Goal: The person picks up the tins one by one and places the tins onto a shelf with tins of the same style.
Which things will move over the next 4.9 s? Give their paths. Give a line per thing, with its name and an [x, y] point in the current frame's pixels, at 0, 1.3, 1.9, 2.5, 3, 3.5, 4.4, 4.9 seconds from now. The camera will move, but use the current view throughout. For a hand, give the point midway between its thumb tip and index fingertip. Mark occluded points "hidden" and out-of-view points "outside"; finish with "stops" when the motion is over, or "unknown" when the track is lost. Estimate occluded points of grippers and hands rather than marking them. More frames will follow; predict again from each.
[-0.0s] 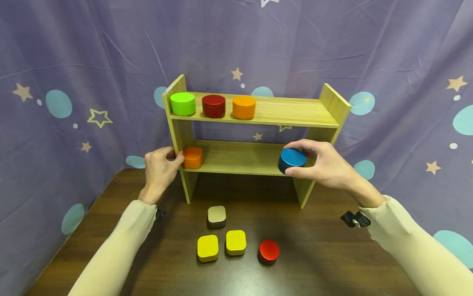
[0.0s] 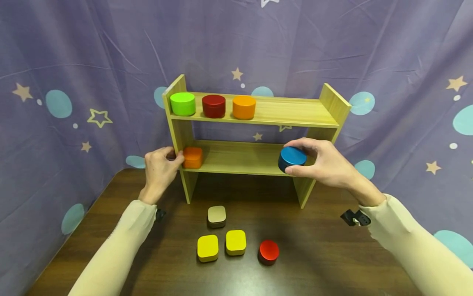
blue round tin: [292, 160] [285, 113] [281, 108] [277, 108] stops
right hand: [280, 160] [273, 113] [269, 108] [266, 107] [265, 107] [268, 106] [297, 119] [306, 149]

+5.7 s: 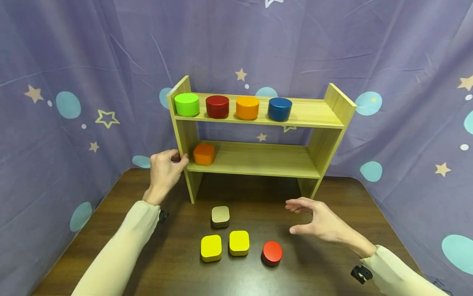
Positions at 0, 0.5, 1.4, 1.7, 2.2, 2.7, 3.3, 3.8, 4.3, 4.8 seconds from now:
red round tin: [272, 252] [272, 252] [272, 252] [272, 253] [272, 252] [277, 244] [292, 211] [307, 182] [312, 159] [319, 134]
right hand: [282, 216] [273, 240] [266, 253] [265, 254] [265, 254] [270, 244] [284, 212] [298, 183] [302, 158] [311, 135]

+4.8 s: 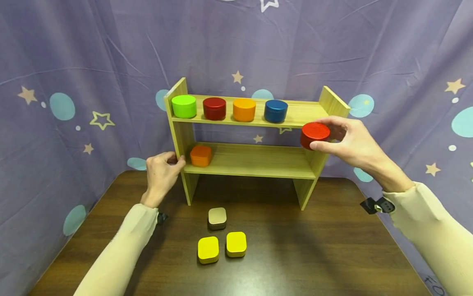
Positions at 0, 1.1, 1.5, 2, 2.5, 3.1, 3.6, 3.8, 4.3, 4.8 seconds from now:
red round tin: [315, 136] [311, 116] [309, 114] stops
right hand: [306, 136] [302, 113] [301, 112] [301, 111] [303, 110] [312, 116] [315, 136] [307, 152] [287, 176] [269, 192]

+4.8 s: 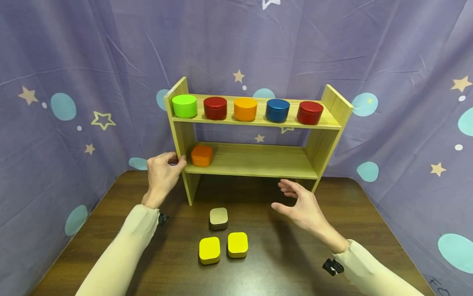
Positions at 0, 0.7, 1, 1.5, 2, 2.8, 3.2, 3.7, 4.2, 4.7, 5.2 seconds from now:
yellow square tin: [237, 244] [237, 244] [237, 244] [237, 244] [238, 244] [237, 244] [238, 238] [237, 227] [235, 213] [234, 194] [234, 180]
right hand: [271, 192] [248, 219] [242, 228] [233, 242] [230, 245] [230, 245] [230, 239] [229, 228] [228, 214] [227, 195] [227, 179]

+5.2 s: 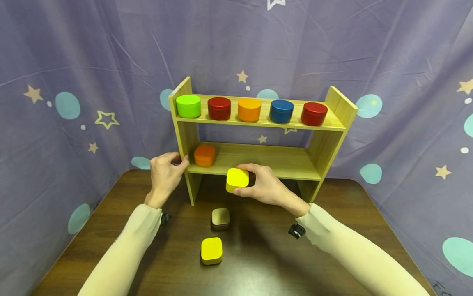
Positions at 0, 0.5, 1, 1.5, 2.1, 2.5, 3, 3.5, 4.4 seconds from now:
yellow square tin: [237, 180] [234, 170] [232, 168] [231, 165] stops
right hand: [230, 179] [227, 170] [225, 167] [224, 164] [223, 163] [225, 162] [232, 163] [239, 167] [235, 186]

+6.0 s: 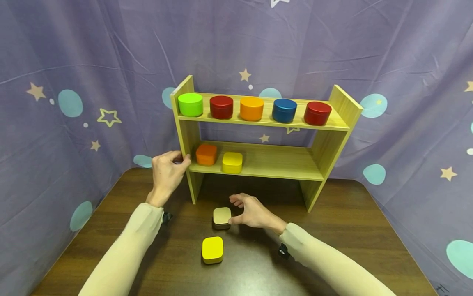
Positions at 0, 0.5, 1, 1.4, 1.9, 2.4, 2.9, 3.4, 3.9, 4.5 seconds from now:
pale gold square tin: [222, 217] [222, 217] [222, 217] [222, 217] [223, 218] [224, 216] [230, 212] [233, 206] [237, 201] [243, 192]
right hand: [224, 209] [221, 214] [220, 218] [219, 218] [220, 218] [221, 218] [226, 213] [229, 208] [233, 202] [240, 192]

